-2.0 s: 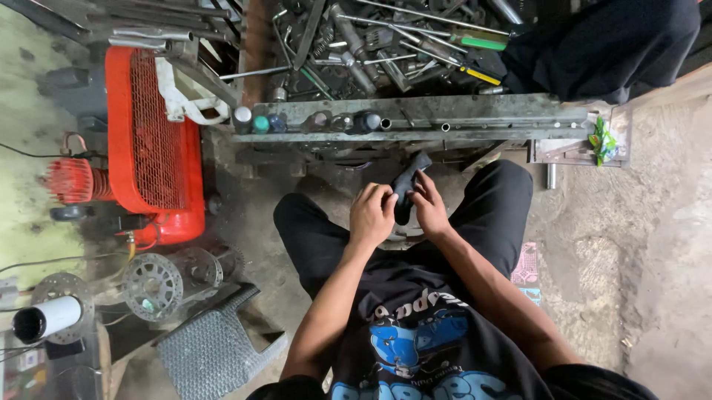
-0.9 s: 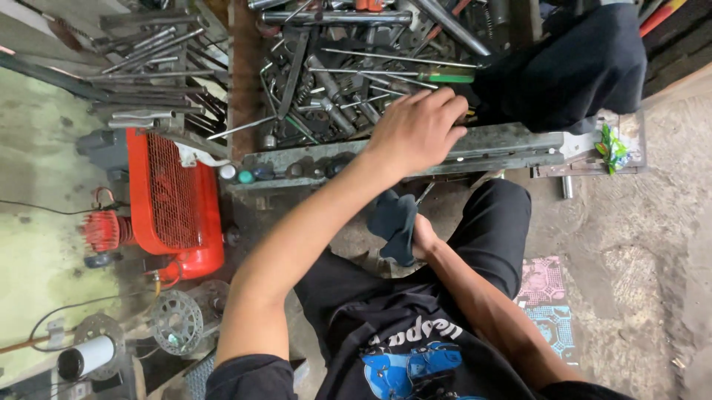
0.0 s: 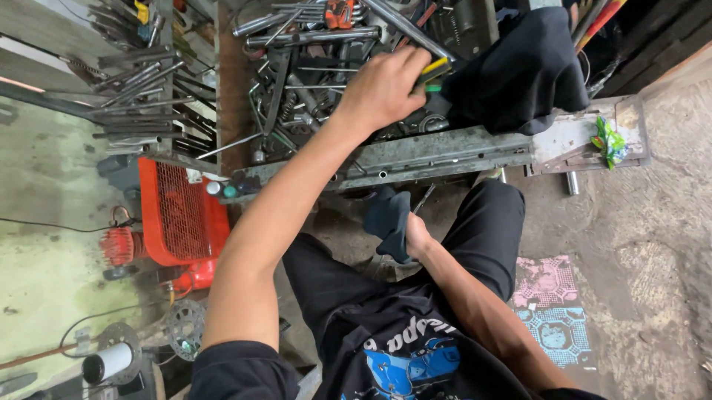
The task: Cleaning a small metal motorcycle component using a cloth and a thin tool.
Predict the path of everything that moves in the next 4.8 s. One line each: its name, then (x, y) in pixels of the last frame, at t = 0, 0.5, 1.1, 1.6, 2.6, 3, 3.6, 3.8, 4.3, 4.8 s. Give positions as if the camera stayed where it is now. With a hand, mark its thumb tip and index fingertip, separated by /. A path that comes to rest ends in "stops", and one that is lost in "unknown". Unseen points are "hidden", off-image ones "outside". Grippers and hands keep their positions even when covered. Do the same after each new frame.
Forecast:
dark grey cloth: (388, 221) (389, 225) (353, 257) (343, 268) (331, 274) (335, 268) (329, 262) (314, 269) (321, 268) (324, 246)
yellow-handled screwdriver: (423, 71) (326, 240) (325, 266) (306, 274) (292, 272) (269, 278) (287, 273) (284, 270) (271, 260) (309, 263)
left hand: (422, 89)/(423, 61) (323, 243)/(314, 219) (331, 268)/(323, 253) (315, 271)/(312, 272) (291, 267)/(295, 266) (262, 275)/(266, 274) (289, 269)/(289, 265) (280, 268)/(279, 258) (288, 265)/(293, 258) (309, 282)/(309, 275)
right hand: (396, 203)/(375, 207) (395, 215)/(380, 213) (358, 269)/(345, 265) (347, 279)/(345, 279) (335, 273)/(333, 271) (348, 266)/(347, 266) (339, 267)/(334, 266) (319, 268)/(311, 268) (326, 269)/(320, 270) (327, 251)/(318, 239)

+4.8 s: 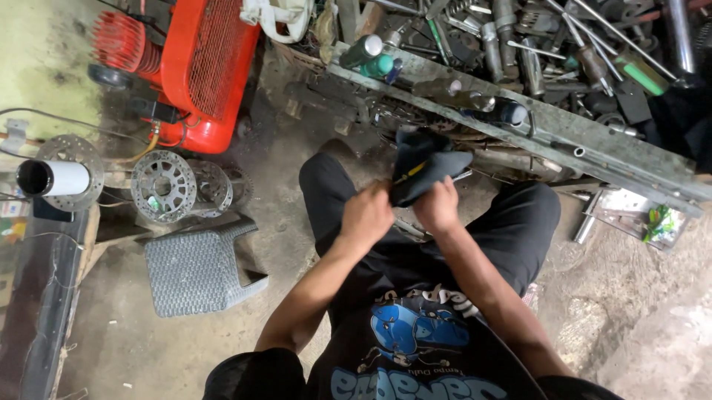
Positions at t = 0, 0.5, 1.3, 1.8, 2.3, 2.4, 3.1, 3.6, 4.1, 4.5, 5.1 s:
dark grey cloth: (424, 169) (438, 163) (421, 186) (427, 190) (421, 194) (426, 192) (413, 188) (418, 184) (411, 189) (415, 197) (416, 196)
yellow-handled screwdriver: (405, 178) hidden hidden (409, 201) hidden hidden hidden hidden hidden hidden hidden
left hand: (390, 197)/(390, 190) (412, 198)/(409, 192) (401, 196)/(397, 198) (403, 203)/(404, 202) (399, 210)/(398, 207) (404, 210)/(402, 208) (403, 205)/(399, 211) (407, 202)/(403, 205) (400, 208)/(398, 209) (402, 206)/(395, 210) (398, 206)/(396, 202)
right hand: (426, 176)/(420, 158) (425, 173)/(424, 160) (422, 206)/(431, 204) (436, 186)/(438, 197) (429, 212)/(423, 203) (430, 203)/(424, 202) (420, 200)/(428, 197) (423, 202)/(428, 196) (421, 201)/(426, 196) (422, 211)/(427, 204) (424, 202)/(427, 197)

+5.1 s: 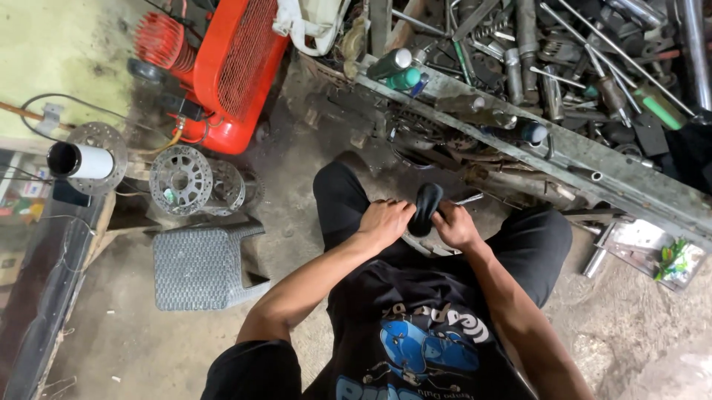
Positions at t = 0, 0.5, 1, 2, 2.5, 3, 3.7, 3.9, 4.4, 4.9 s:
dark grey cloth: (425, 208) (456, 207) (448, 195) (439, 202) (453, 201) (441, 208) (449, 211) (455, 213) (457, 215) (461, 205)
yellow-handled screwdriver: hidden (426, 206) (410, 184) (435, 190) (436, 194) (423, 191) (434, 200) (432, 201) (436, 206) (443, 198)
left hand: (407, 215)/(405, 212) (409, 210)/(399, 218) (393, 198)/(389, 201) (418, 207)/(418, 217) (420, 211)/(420, 210) (417, 199)/(416, 203) (429, 204)/(423, 209) (429, 207)/(423, 207) (432, 209)/(427, 207) (438, 210)/(438, 211)
right hand: (433, 214)/(436, 210) (486, 185)/(472, 192) (473, 191)/(462, 200) (454, 193)/(433, 194) (492, 181)/(458, 179) (469, 188)/(439, 189) (475, 189)/(446, 193) (481, 190)/(450, 197) (494, 189)/(458, 195) (466, 206)/(461, 188)

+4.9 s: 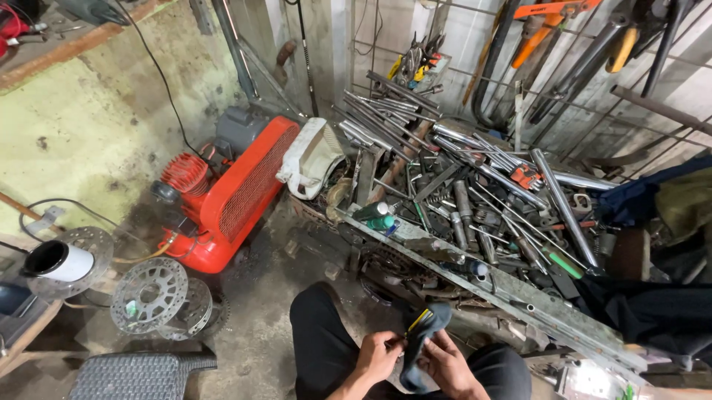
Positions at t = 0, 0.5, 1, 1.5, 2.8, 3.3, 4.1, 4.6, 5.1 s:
dark grey cloth: (424, 340) (421, 329) (422, 325) (430, 329) (407, 354) (409, 354) (411, 348) (410, 333) (404, 344)
yellow-handled screwdriver: (408, 331) (412, 346) (414, 327) (406, 323) (394, 315) (395, 314) (399, 320) (397, 319) (392, 309)
left hand: (404, 343)/(404, 344) (409, 351)/(404, 353) (390, 340)/(390, 338) (372, 314)/(375, 316) (401, 321)/(403, 318) (403, 321)/(404, 318) (407, 327)/(405, 324) (404, 323)/(399, 321) (400, 316)/(398, 311)
right hand: (428, 342)/(422, 323) (441, 328)/(430, 319) (446, 326)/(433, 321) (467, 329)/(444, 322) (414, 343)/(404, 328) (416, 344)/(404, 334) (415, 346)/(409, 327) (413, 341)/(409, 327) (410, 344)/(402, 332)

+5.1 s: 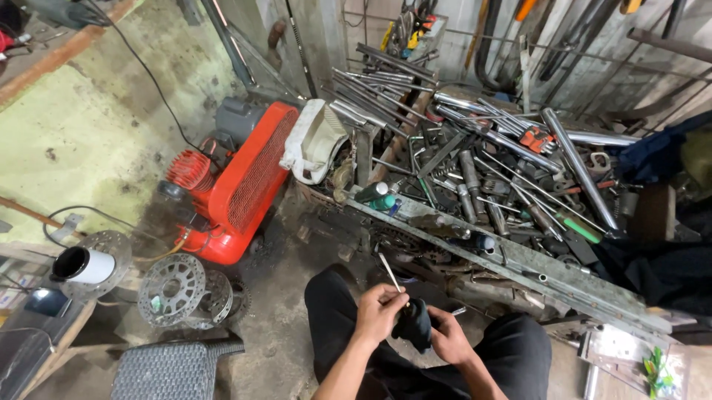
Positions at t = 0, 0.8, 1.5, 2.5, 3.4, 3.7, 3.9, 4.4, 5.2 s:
dark grey cloth: (414, 324) (411, 325) (405, 329) (401, 317) (409, 323) (406, 330) stops
yellow-handled screwdriver: (398, 291) (390, 289) (385, 289) (382, 289) (399, 294) (392, 290) (397, 294) (399, 298) (393, 296)
left hand: (406, 298)/(404, 293) (390, 282)/(390, 277) (379, 275)/(384, 276) (378, 275)/(381, 273) (400, 292)/(404, 287) (388, 282)/(389, 274) (394, 288)/(396, 280) (396, 292)/(400, 284) (389, 289)/(392, 283)

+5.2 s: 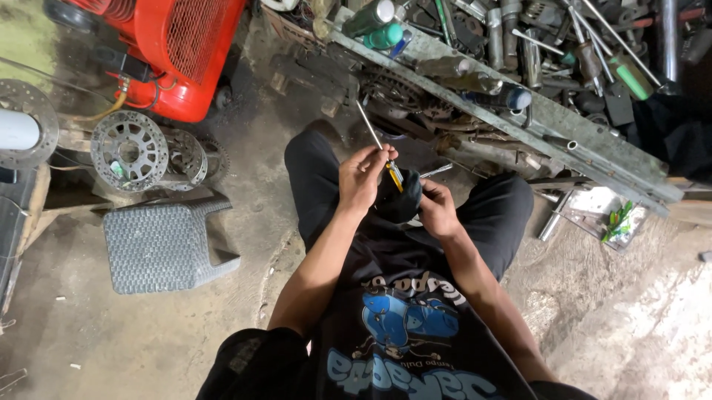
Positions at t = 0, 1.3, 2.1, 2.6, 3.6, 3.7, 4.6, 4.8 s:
dark grey cloth: (400, 197) (394, 192) (399, 192) (399, 185) (394, 191) (395, 186) stops
left hand: (384, 154)/(387, 146) (375, 142)/(378, 134) (386, 144)/(389, 136) (384, 145)/(389, 138) (369, 133)/(375, 128) (366, 133)/(373, 127) (387, 142)/(394, 137) (382, 136)/(388, 131)
right hand: (411, 191)/(403, 187) (405, 184)/(398, 176) (406, 184)/(399, 176) (408, 180)/(403, 174) (404, 184)/(399, 177) (405, 183)/(400, 175) (405, 169)/(401, 162) (404, 173)/(402, 167)

